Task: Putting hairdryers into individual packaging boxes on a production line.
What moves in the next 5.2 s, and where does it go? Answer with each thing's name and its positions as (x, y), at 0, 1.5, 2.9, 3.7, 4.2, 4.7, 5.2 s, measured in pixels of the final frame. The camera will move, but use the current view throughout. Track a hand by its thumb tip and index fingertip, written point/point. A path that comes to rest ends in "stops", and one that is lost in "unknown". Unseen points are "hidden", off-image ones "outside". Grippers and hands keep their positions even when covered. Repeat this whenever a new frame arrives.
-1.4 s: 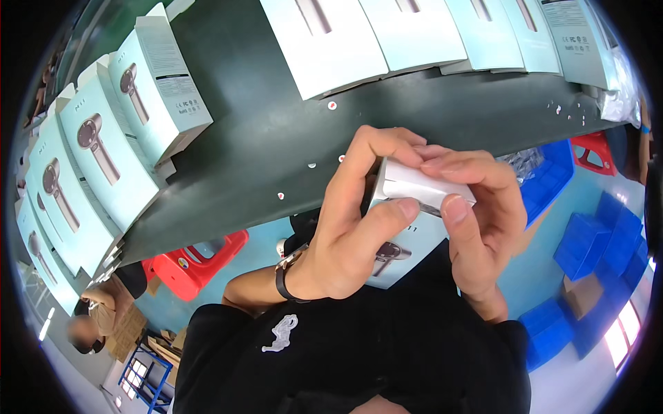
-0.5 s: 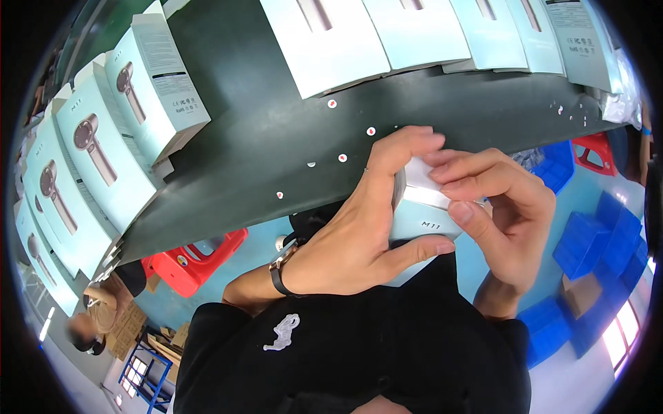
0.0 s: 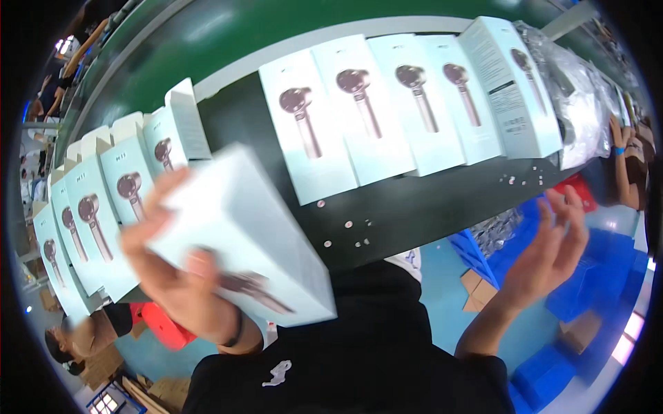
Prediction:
mint hairdryer box: (249, 240) (480, 98) stops
mint hairdryer box: (176, 140) (176, 140) (285, 281) (343, 283) (342, 294) (348, 293) (338, 298)
hairdryer in clear plastic bag: hidden hidden (557, 188) (384, 250) (378, 278) (347, 280) hidden
left hand: (202, 251)/(163, 207) (255, 121)/(186, 62) (274, 315)/(229, 344) (357, 335)/(318, 240) (365, 334)/(312, 242) (362, 314)/(310, 225) (346, 321)/(349, 271)
right hand: (547, 232)/(565, 199) (576, 144)/(582, 131) (574, 245)/(604, 216) (383, 282)/(394, 190) (388, 316)/(374, 241) (368, 284)/(356, 272) (356, 321)/(364, 264)

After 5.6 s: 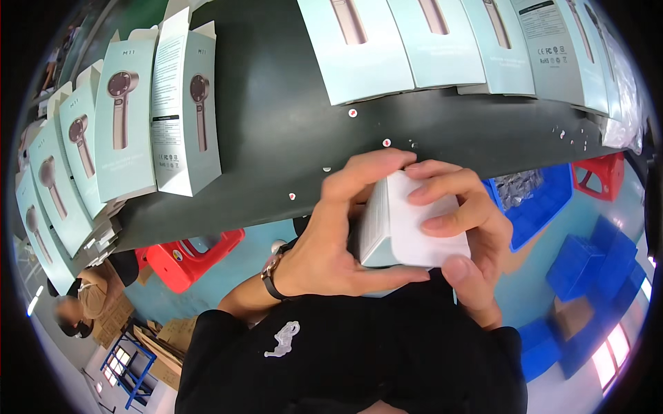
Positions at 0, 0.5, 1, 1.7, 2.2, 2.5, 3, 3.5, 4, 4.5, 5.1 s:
mint hairdryer box: (404, 233) (404, 230) (406, 229) (401, 232) (393, 222) (394, 219) outside outside outside hidden hidden
mint hairdryer box: (186, 109) (186, 109) (186, 109) (186, 109) (186, 109) (186, 109) (186, 109) (186, 109) (186, 109) (205, 67) (257, 84)
hairdryer in clear plastic bag: hidden hidden hidden hidden hidden hidden (599, 61) (626, 184) (457, 278) (479, 225) (511, 165)
left hand: (411, 276)/(388, 151) (410, 269)/(414, 179) (422, 258)/(420, 169) (420, 246)/(410, 175) (415, 221)/(411, 180) (432, 213)/(413, 170) unknown
right hand: (454, 292)/(430, 234) (443, 227)/(436, 211) (454, 197)/(442, 186) (432, 241)/(424, 196) (430, 227)/(425, 191) (469, 238)/(497, 191) (585, 93)/(601, 77) (576, 195)/(595, 179) (447, 293)/(471, 185) (453, 231)/(504, 191) (527, 201)/(551, 182)

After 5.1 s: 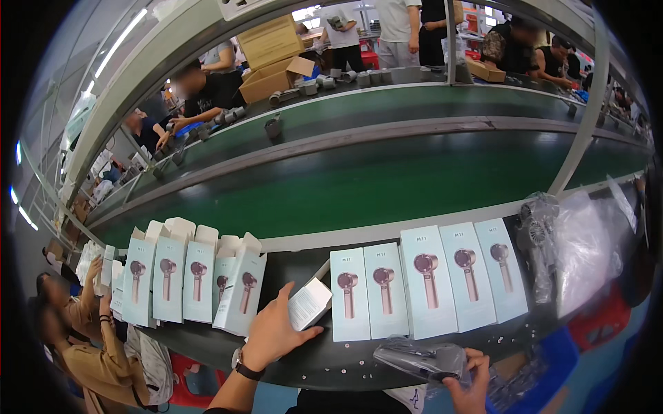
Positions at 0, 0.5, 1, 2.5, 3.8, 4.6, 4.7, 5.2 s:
mint hairdryer box: (309, 303) (294, 332) (339, 384) (390, 400) (376, 342) (402, 292) stops
mint hairdryer box: (241, 290) (241, 290) (241, 290) (241, 290) (241, 290) (241, 290) (241, 290) (316, 293)
hairdryer in clear plastic bag: (427, 361) (466, 369) (482, 388) hidden hidden hidden hidden hidden
hairdryer in clear plastic bag: hidden hidden hidden hidden hidden hidden (551, 239) (551, 315)
left hand: (319, 329)/(293, 286) (290, 371)/(266, 314) (324, 408)/(337, 359) (393, 406)/(414, 390) (384, 348)/(361, 293) (389, 343)/(377, 290) (346, 333)/(325, 287) (326, 334)/(329, 296)
right hand: (445, 380)/(468, 366) (492, 373)/(500, 354) (538, 410)/(541, 363) (418, 396)/(445, 379) (525, 377)/(532, 362) (508, 238)/(518, 219) (545, 252)/(561, 234) (559, 329)/(575, 307)

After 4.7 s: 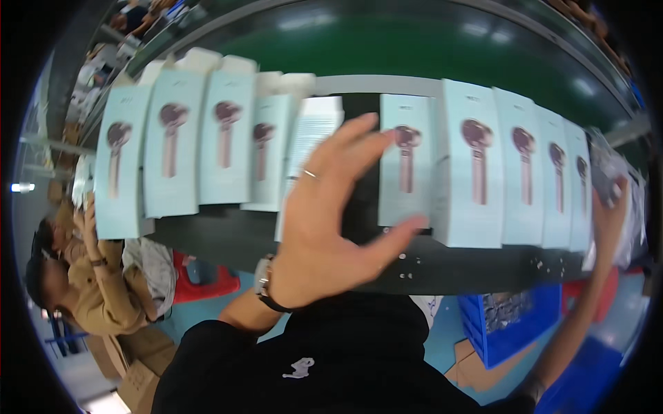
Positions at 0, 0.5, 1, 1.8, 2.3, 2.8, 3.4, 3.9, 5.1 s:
mint hairdryer box: (311, 150) (345, 155) (357, 197) (372, 226) (327, 242) (338, 302) (363, 347) (400, 352) (338, 353)
hairdryer in clear plastic bag: (606, 176) (582, 258) hidden hidden (600, 302) (540, 311) (516, 349) (498, 380) (377, 334)
left hand: (402, 218)/(387, 132) (359, 216)/(372, 155) (384, 270)/(395, 227) (386, 274)/(367, 256) (313, 293)/(286, 262) (277, 342)/(249, 280) (292, 346)/(305, 300) (402, 380)/(385, 320) (354, 369)/(339, 317)
right hand: (598, 187)/(615, 178) (588, 278)/(603, 264) (533, 213)/(548, 192) (563, 272)/(583, 260) (598, 340)/(606, 308) (582, 391)/(602, 343) (577, 325)/(592, 270) outside/(545, 394) (387, 340)/(370, 318)

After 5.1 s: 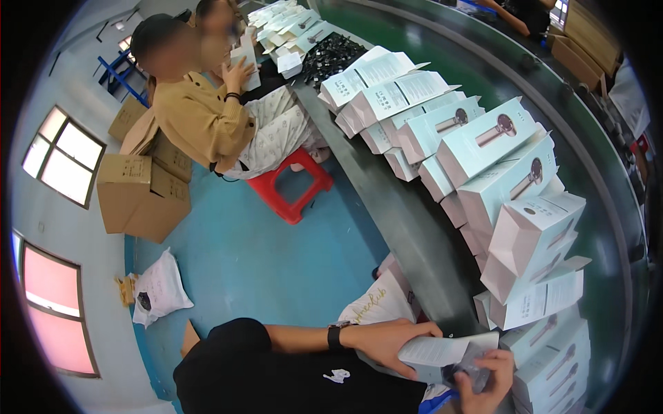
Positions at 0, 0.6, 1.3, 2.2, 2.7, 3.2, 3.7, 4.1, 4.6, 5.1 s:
mint hairdryer box: (572, 360) (572, 360) (572, 360) (572, 360) (572, 360) (572, 360) (572, 360) (572, 360) (572, 360) (584, 366)
mint hairdryer box: (554, 375) (554, 375) (554, 375) (554, 375) (554, 375) (554, 375) (554, 375) (554, 375) (554, 375) (584, 352)
mint hairdryer box: (435, 360) (434, 370) (451, 398) (460, 405) (469, 390) (474, 381) (576, 322) (576, 322) (576, 322) (586, 321)
hairdryer in clear plastic bag: (468, 367) (458, 392) hidden hidden hidden hidden hidden hidden hidden hidden
left hand: (412, 377)/(442, 338) (438, 391)/(466, 352) (473, 397)/(480, 387) (479, 406)/(500, 380) (484, 389)/(505, 368) (491, 381)/(501, 365) (596, 337)/(611, 306) (538, 366)/(564, 337) (549, 367)/(549, 363) (550, 316)/(551, 298)
right hand: (462, 375)/(484, 356) (453, 392)/(463, 389) (467, 406)/(492, 391) (488, 397)/(493, 392) (496, 383)/(500, 376) (493, 391)/(503, 380) unknown

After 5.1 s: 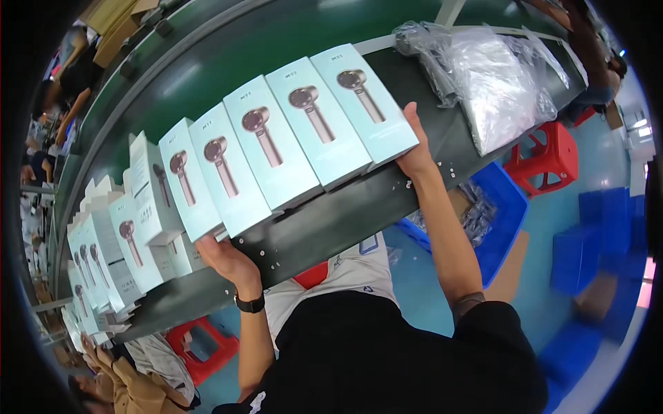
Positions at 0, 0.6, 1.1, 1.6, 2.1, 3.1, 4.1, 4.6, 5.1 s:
mint hairdryer box: (318, 122) (342, 110) (339, 119) (347, 132) stops
mint hairdryer box: (271, 143) (293, 128) (291, 138) (300, 157) stops
mint hairdryer box: (230, 171) (244, 153) (249, 163) (256, 182) stops
mint hairdryer box: (191, 181) (205, 165) (210, 182) (213, 196) stops
mint hairdryer box: (153, 191) (153, 191) (153, 191) (153, 191) (153, 191) (153, 191) (120, 233) (283, 332) (283, 328)
mint hairdryer box: (365, 103) (391, 96) (382, 102) (389, 114) stops
hairdryer in clear plastic bag: (427, 57) (427, 57) (427, 57) (417, 46) (512, 90) (289, 306) (424, 186) (436, 195) (287, 327)
left hand: (202, 238)/(198, 221) (255, 231)/(210, 203) (256, 232)/(221, 217) (261, 302)/(216, 294) (288, 354)/(246, 337) (269, 331)/(219, 286) (93, 231)/(75, 202) (280, 367)/(257, 314) (290, 359)/(269, 305)
right hand: (413, 100)/(368, 95) (438, 100)/(403, 100) (418, 112)/(380, 113) (416, 70)/(430, 57) (485, 120)/(486, 104) (301, 316)/(323, 283) (437, 178)/(469, 159) (451, 167)/(457, 148) (334, 361)/(320, 318)

